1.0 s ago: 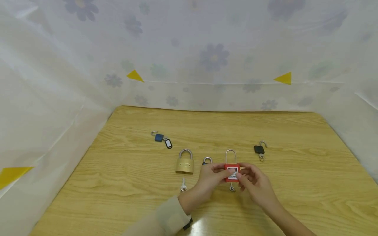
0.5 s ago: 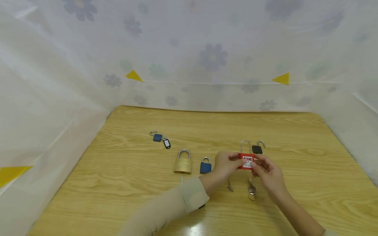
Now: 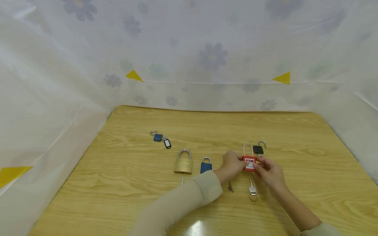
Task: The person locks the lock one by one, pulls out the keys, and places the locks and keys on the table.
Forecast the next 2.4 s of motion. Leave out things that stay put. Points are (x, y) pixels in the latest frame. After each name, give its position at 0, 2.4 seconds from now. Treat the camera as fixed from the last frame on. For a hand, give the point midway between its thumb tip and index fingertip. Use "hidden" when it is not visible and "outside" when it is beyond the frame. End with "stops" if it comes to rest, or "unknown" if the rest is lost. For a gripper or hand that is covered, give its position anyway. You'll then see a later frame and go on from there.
red padlock with white label: (249, 163) (252, 171)
left hand: (250, 162) (261, 148)
right hand: (257, 162) (269, 154)

